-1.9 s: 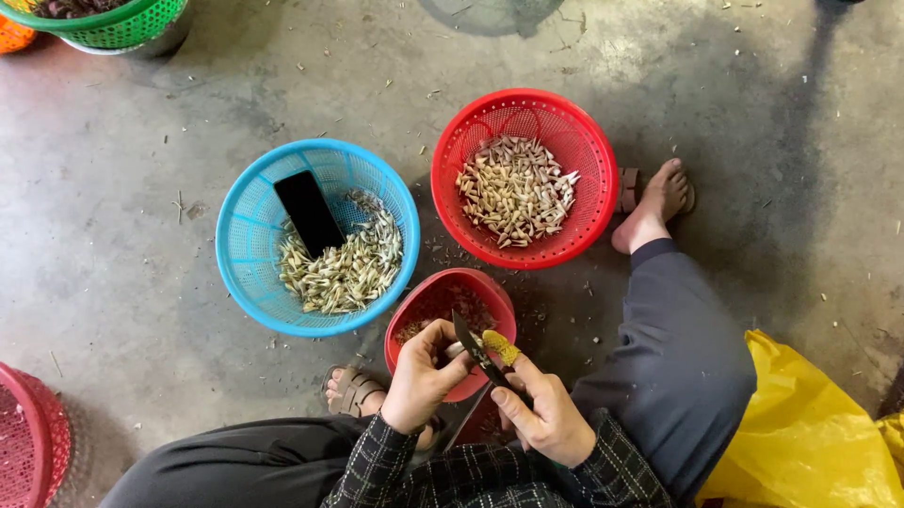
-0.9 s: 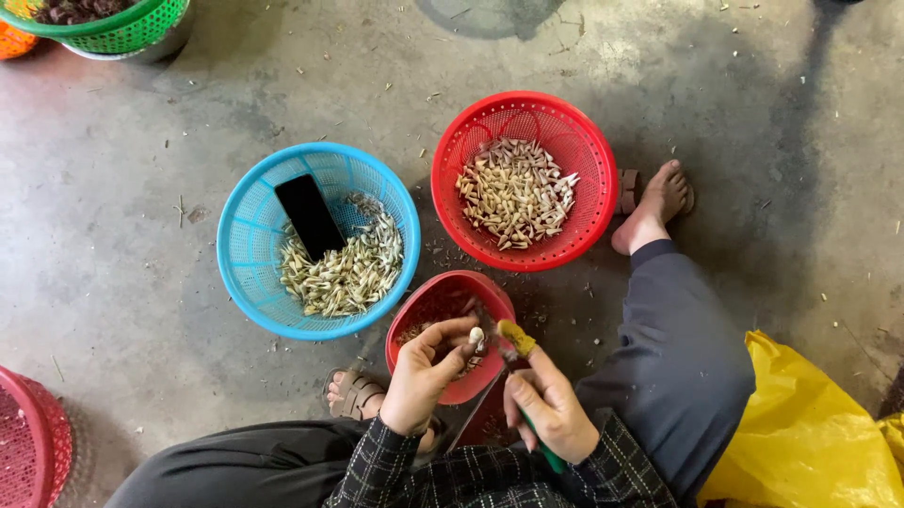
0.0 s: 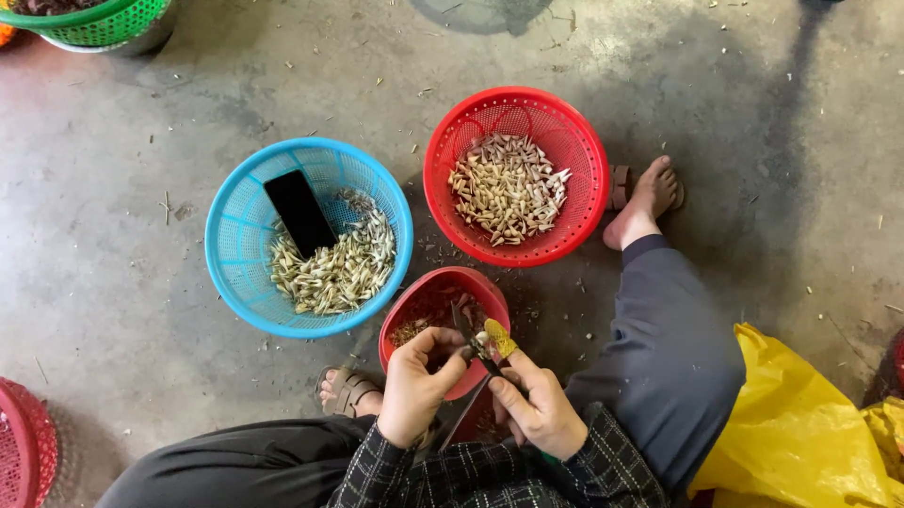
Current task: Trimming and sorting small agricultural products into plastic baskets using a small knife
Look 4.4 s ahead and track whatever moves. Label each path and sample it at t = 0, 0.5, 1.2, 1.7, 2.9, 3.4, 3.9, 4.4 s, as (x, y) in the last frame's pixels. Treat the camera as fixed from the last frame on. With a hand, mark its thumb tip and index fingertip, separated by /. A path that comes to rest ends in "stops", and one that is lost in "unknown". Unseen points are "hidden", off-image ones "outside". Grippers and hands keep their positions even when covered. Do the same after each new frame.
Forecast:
small green-handled knife: (493, 370) (494, 371) (505, 374) (548, 374) (518, 392) (511, 392) (499, 388) (504, 391)
left hand: (463, 358)/(466, 348) (463, 357)/(465, 342) (468, 353)/(469, 342) (455, 311)/(459, 299) (477, 355)/(478, 342) (473, 358)/(477, 332) (462, 345)/(474, 329) (473, 360)/(477, 343)
right hand: (495, 381)/(488, 330) (496, 381)/(483, 352) (502, 376)/(484, 353) (547, 366)/(540, 314) (517, 389)/(495, 350) (509, 393)/(503, 329) (497, 398)/(501, 331) (501, 394)/(516, 324)

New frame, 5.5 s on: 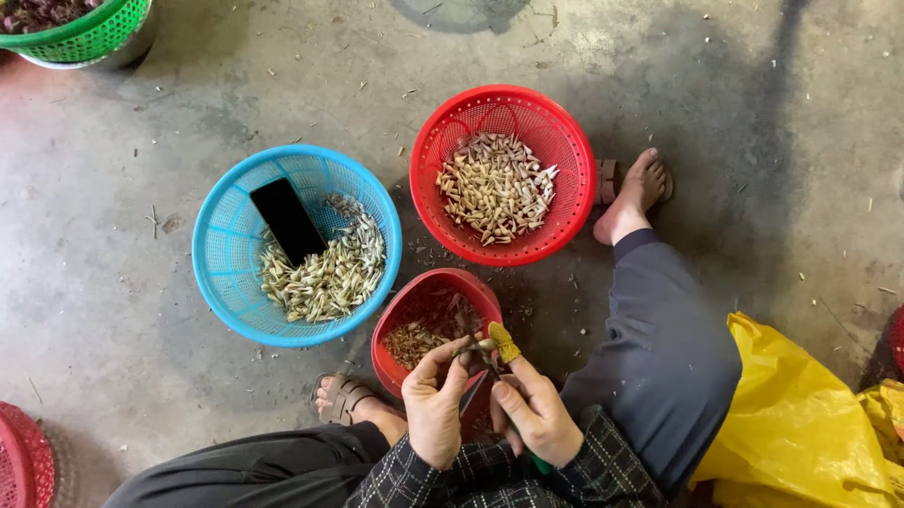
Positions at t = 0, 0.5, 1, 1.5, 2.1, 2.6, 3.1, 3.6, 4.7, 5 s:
small green-handled knife: (496, 381) (497, 389) (497, 387) (499, 370) (561, 391) (546, 386) (530, 395) (520, 408) (502, 397) (503, 393)
small pale bulb: hidden hidden hidden hidden hidden hidden (470, 335) (485, 365) (486, 360) (481, 368)
left hand: (465, 364)/(468, 343) (463, 358)/(465, 341) (464, 353)/(469, 335) (476, 366)/(467, 357) (465, 273)/(464, 259) (461, 306)/(453, 300) (462, 348)/(464, 332) (477, 383)/(473, 369) (475, 378)/(476, 361) (469, 392)/(477, 359)
right hand: (499, 386)/(495, 329) (496, 385)/(491, 328) (496, 381)/(479, 343) (507, 388)/(494, 338) (558, 389)/(538, 343) (544, 392)/(526, 353) (525, 397)/(513, 388) (520, 407)/(495, 363) (502, 409)/(502, 347) (505, 403)/(496, 353)

